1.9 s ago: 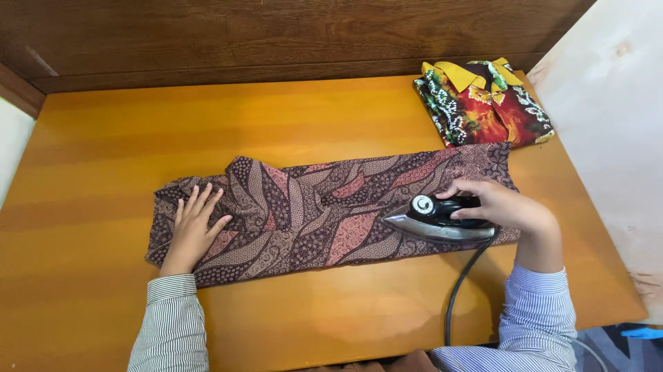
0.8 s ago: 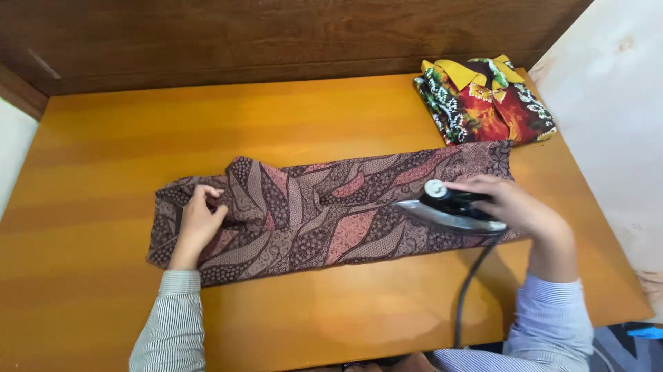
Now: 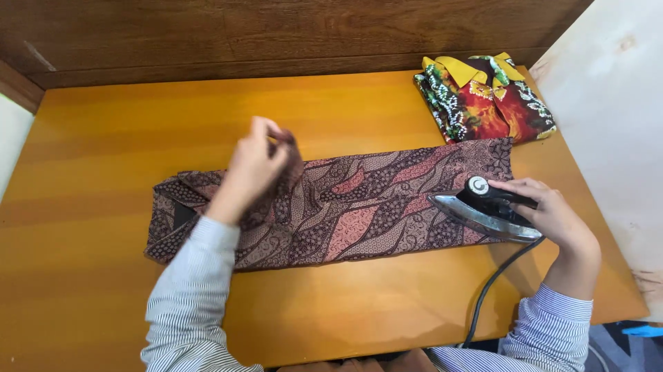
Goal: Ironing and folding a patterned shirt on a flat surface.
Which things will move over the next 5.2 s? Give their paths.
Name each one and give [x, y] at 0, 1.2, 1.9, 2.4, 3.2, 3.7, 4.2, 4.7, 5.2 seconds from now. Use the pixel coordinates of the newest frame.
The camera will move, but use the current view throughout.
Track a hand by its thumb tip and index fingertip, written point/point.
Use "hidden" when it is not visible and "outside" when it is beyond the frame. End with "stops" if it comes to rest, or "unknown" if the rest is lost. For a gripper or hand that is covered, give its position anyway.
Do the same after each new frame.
black and silver iron: [489, 211] [491, 209] [377, 230] [374, 210] [373, 207] [342, 206] [381, 218] [300, 244] [303, 240]
left hand: [284, 147]/[279, 136] [370, 215]/[392, 205] [272, 217]/[266, 206] [258, 230]/[256, 222] [209, 252]/[212, 249] [206, 254]/[211, 240] [203, 247]/[213, 243] [206, 250]/[211, 234] [201, 255]/[209, 249]
right hand: [512, 205]/[491, 184] [518, 207]/[492, 181] [377, 216]/[354, 202] [374, 196]/[353, 174] [364, 196]/[346, 166] [336, 196]/[323, 165] [377, 218]/[353, 196] [278, 242]/[259, 225] [292, 240]/[271, 229]

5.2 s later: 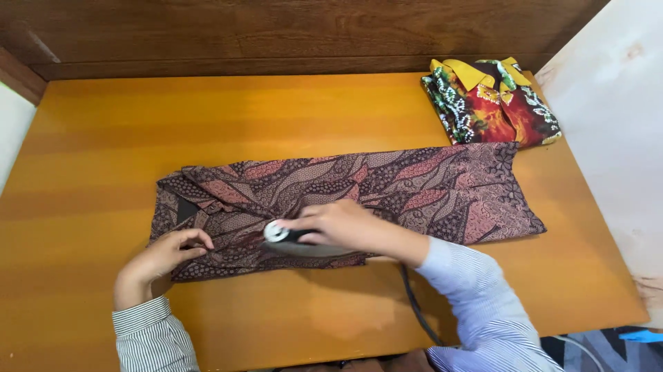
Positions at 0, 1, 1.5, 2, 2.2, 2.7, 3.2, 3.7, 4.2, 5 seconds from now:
black and silver iron: [309, 240] [541, 227] [568, 221] [600, 217] stops
brown and pink batik shirt: [342, 205] [342, 205] [342, 205] [348, 215] [346, 225] [375, 287] outside [448, 255] [418, 212] [406, 214]
left hand: [206, 251]/[214, 246] [208, 251]/[218, 247] [252, 237]/[251, 223] [257, 272]/[267, 251] [226, 303]/[236, 282] [223, 351]/[238, 337] outside [286, 96]/[261, 31] [326, 299]/[321, 286] [221, 344]/[207, 348]
right hand: [300, 239]/[279, 228] [559, 211]/[554, 183] [591, 199]/[601, 177] [477, 230]/[464, 208] [502, 238]/[494, 238] [588, 293]/[567, 260] outside [610, 113]/[652, 69] [605, 249]/[602, 229] [641, 249]/[636, 249]

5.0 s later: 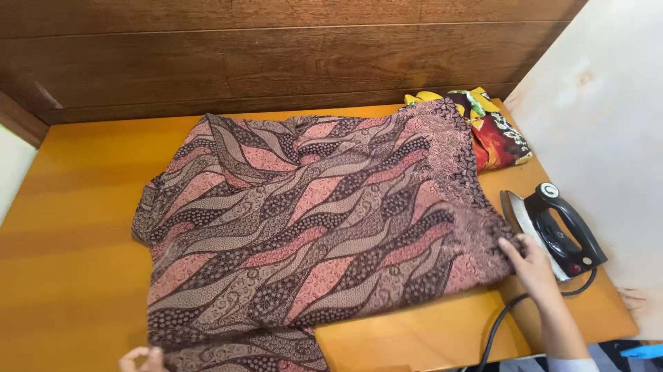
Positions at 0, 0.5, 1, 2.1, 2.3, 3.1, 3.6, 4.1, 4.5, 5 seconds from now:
black and silver iron: [553, 234] [553, 234] [553, 234] [553, 234] [553, 234] [553, 234] [546, 250] [448, 244] [412, 228] [367, 230]
brown and pink batik shirt: [316, 222] [320, 231] [326, 261] [292, 183] [292, 205] [287, 234] stops
right hand: [501, 241]/[504, 243] [504, 289]/[486, 273] [555, 256]/[534, 217] [505, 195]/[512, 195] [476, 234]/[472, 222] [552, 228]/[583, 207] [551, 219]/[566, 222] [450, 221]/[460, 206] [409, 205]/[416, 187] [353, 214]/[342, 193]

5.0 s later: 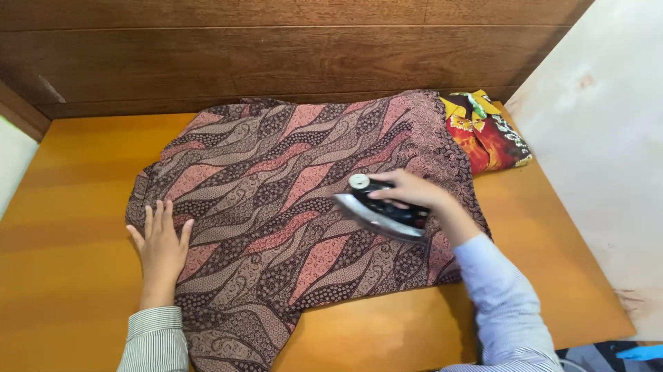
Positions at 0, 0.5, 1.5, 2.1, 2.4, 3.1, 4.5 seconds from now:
black and silver iron: [383, 209] [266, 223] [447, 239] [254, 274] [245, 270] [427, 209] [380, 229]
left hand: [192, 219]/[172, 204] [203, 223]/[188, 206] [202, 225]/[176, 203] [173, 233]/[161, 209] [177, 229]/[163, 212] [182, 229]/[164, 214] [190, 228]/[179, 212]
right hand: [371, 193]/[359, 175] [239, 207]/[230, 198] [444, 228]/[427, 216] [233, 270]/[210, 263] [221, 263]/[206, 261] [429, 190]/[419, 174] [373, 218]/[361, 213]

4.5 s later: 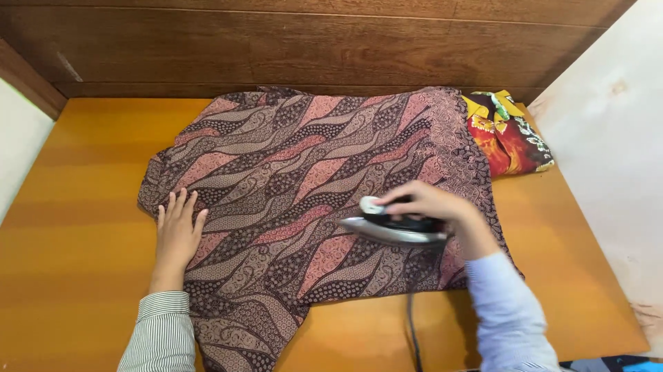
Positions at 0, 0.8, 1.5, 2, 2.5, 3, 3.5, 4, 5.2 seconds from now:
black and silver iron: [396, 222] [311, 245] [347, 252] [452, 242] [324, 246] [345, 234] [449, 217] stops
left hand: [206, 210]/[196, 194] [186, 261]/[169, 291] [218, 327]/[192, 348] [213, 337]/[198, 336] [221, 344]/[216, 327] [215, 345]/[206, 314] [316, 201]/[307, 174] [345, 258]/[334, 230] [364, 278]/[360, 251]
right hand: [387, 212]/[375, 206] [287, 237]/[272, 228] [335, 250]/[318, 240] [450, 234]/[434, 221] [309, 238]/[295, 229] [334, 225]/[320, 214] [448, 195]/[444, 180] stops

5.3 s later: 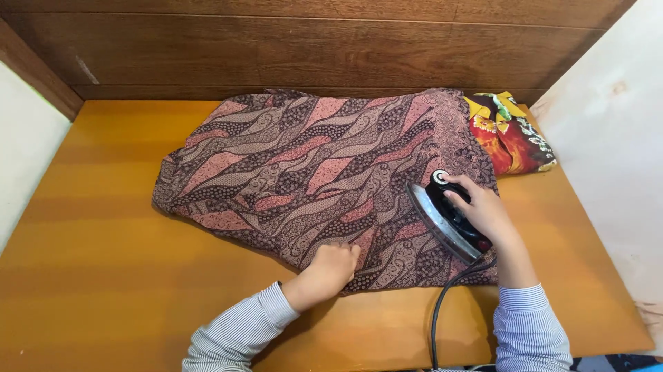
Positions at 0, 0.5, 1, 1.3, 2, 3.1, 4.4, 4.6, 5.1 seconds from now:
black and silver iron: [451, 217] [449, 219] [415, 227] [376, 223] [249, 220] [380, 263] [385, 212] [449, 215] [497, 230]
left hand: [351, 273]/[351, 256] [370, 279]/[366, 272] [223, 187]/[217, 189] [185, 191]/[183, 200] [177, 191]/[177, 201] [174, 190]/[178, 200] [173, 191]/[176, 201] stops
right hand: [448, 195]/[446, 182] [447, 195]/[443, 180] [422, 218]/[414, 204] [373, 211]/[363, 200] [228, 210]/[220, 200] [369, 255]/[346, 236] [381, 202]/[367, 183] [444, 196]/[437, 177] [504, 205]/[504, 183]

